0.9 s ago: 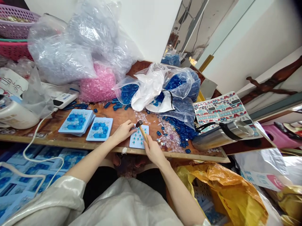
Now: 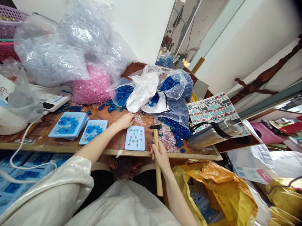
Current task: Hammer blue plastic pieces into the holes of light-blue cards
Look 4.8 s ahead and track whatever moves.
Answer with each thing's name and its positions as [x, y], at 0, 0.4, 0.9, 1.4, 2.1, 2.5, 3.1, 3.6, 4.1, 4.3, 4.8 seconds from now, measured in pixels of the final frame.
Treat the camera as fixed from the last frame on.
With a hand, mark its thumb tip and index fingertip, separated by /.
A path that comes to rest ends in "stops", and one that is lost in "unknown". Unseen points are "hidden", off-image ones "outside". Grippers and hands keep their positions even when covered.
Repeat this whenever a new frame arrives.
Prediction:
small wooden-handled hammer: [157, 156] [159, 156] [159, 151] [158, 153] [156, 155] [144, 146] [154, 154] [152, 147] [159, 155] [156, 151] [160, 156]
left hand: [132, 120]/[134, 121] [128, 120]/[132, 118] [128, 118]/[130, 118] [129, 130]/[129, 127] [132, 132]/[132, 129] [132, 132]/[132, 129] [134, 128]/[135, 126] [134, 127]/[135, 124] [138, 128]/[140, 125] [139, 131]/[140, 128] [134, 119]/[137, 119]
right hand: [153, 145]/[152, 142] [155, 144]/[154, 139] [155, 143]/[155, 139] [154, 145]/[154, 143] [151, 145]/[150, 140] [141, 145]/[140, 137] [150, 148]/[149, 140] [148, 144]/[147, 136] [155, 147]/[154, 141] [152, 145]/[151, 137] [156, 146]/[156, 139]

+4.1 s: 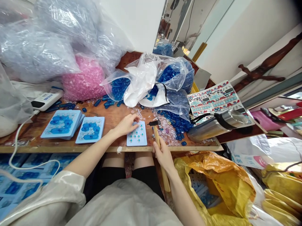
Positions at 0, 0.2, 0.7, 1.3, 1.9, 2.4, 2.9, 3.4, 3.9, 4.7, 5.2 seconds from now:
small wooden-handled hammer: [159, 151] [157, 146] [161, 151] [160, 152] [159, 150] [152, 143] [161, 153] [158, 153] [154, 152] [156, 149] [161, 152]
left hand: [137, 124]/[138, 120] [138, 127]/[139, 123] [133, 114]/[136, 114] [143, 126]/[144, 125] [142, 127]/[143, 124] [143, 129]/[141, 126] [136, 117]/[138, 116] [141, 132]/[140, 129] [142, 131]/[140, 128] [142, 130]/[139, 128] [138, 120]/[139, 120]
right hand: [155, 143]/[154, 136] [152, 141]/[151, 132] [157, 142]/[156, 135] [157, 145]/[156, 137] [154, 144]/[154, 135] [150, 141]/[148, 133] [156, 143]/[156, 137] [153, 145]/[152, 139] [150, 148]/[150, 138] [152, 144]/[151, 135] [156, 145]/[156, 137]

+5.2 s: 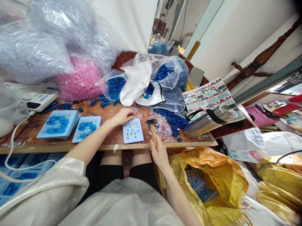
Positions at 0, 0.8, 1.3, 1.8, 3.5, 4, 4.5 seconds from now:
small wooden-handled hammer: [156, 148] [149, 147] [142, 144] [147, 145] [155, 153] [151, 154] [150, 155]
left hand: [134, 118]/[135, 117] [131, 131]/[131, 130] [131, 132]/[129, 129] [131, 130]/[129, 127] [133, 113]/[136, 113] [130, 132]/[130, 132] [130, 135]/[128, 133]
right hand: [152, 141]/[152, 134] [144, 144]/[144, 135] [141, 145]/[139, 135] [144, 143]/[143, 133] [150, 144]/[150, 137] [147, 147]/[146, 138] [145, 149]/[145, 140]

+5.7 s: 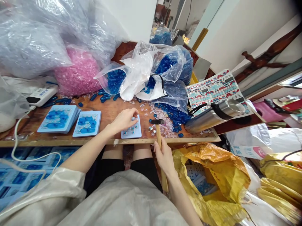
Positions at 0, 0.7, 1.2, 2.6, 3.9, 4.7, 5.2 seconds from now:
small wooden-handled hammer: [160, 150] [151, 144] [153, 147] [149, 151] [152, 151] [145, 140] [151, 145]
left hand: [137, 121]/[138, 116] [133, 130]/[135, 122] [133, 129]/[135, 121] [125, 134]/[128, 124] [127, 123]/[125, 123] [112, 107]/[114, 104] [126, 119]/[128, 115]
right hand: [156, 143]/[156, 135] [148, 142]/[146, 132] [147, 143]/[146, 133] [143, 148]/[142, 138] [147, 145]/[147, 137] [141, 140]/[139, 132] [147, 141]/[146, 134]

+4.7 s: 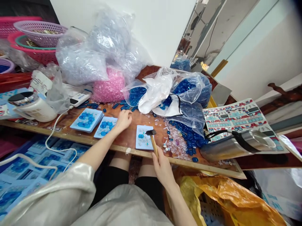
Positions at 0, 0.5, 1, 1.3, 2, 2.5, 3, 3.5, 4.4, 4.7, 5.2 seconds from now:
small wooden-handled hammer: [157, 156] [162, 162] [160, 155] [159, 156] [157, 152] [158, 152] [163, 160] [163, 163] [167, 172] stops
blue oval plastic piece: hidden hidden hidden hidden hidden hidden hidden [132, 120] [150, 144] stops
left hand: [131, 117]/[132, 115] [142, 130]/[144, 127] [143, 132]/[144, 132] [138, 133]/[141, 131] [143, 133]/[145, 132] [143, 134]/[145, 135] [125, 113]/[127, 112] [134, 124]/[134, 118] [149, 147]/[150, 143] [149, 147]/[148, 144] [152, 139]/[152, 136]
right hand: [154, 154]/[152, 145] [159, 157]/[159, 149] [157, 152]/[156, 143] [156, 152]/[154, 143] [154, 149]/[154, 142] [155, 150]/[153, 142] [159, 152]/[159, 144] [161, 157]/[161, 149] [163, 162]/[163, 154] [164, 165]/[164, 156] [166, 166]/[166, 155]

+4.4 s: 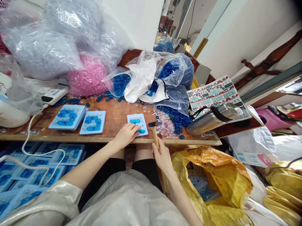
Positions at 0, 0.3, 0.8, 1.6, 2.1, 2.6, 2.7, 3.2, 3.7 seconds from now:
small wooden-handled hammer: [158, 151] [159, 153] [158, 152] [164, 146] [165, 144] [155, 142] [153, 141] [162, 146] [151, 131]
light-blue card with holes: [137, 125] [137, 125] [138, 126] [138, 126] [139, 126] [137, 126] [137, 125] [126, 121] [103, 120]
left hand: [139, 133]/[140, 129] [139, 133]/[139, 130] [141, 125]/[141, 122] [151, 96]/[152, 95] [145, 125]/[144, 123] [144, 126]/[142, 124] [144, 126]/[142, 123] [135, 132]/[134, 118] [110, 133]/[111, 118]
right hand: [154, 144]/[154, 137] [155, 146]/[155, 138] [156, 147]/[156, 138] [165, 136]/[163, 132] [164, 136]/[162, 133] [152, 139]/[151, 130] [151, 139]/[150, 131] [156, 137]/[155, 137] [145, 129]/[146, 121]

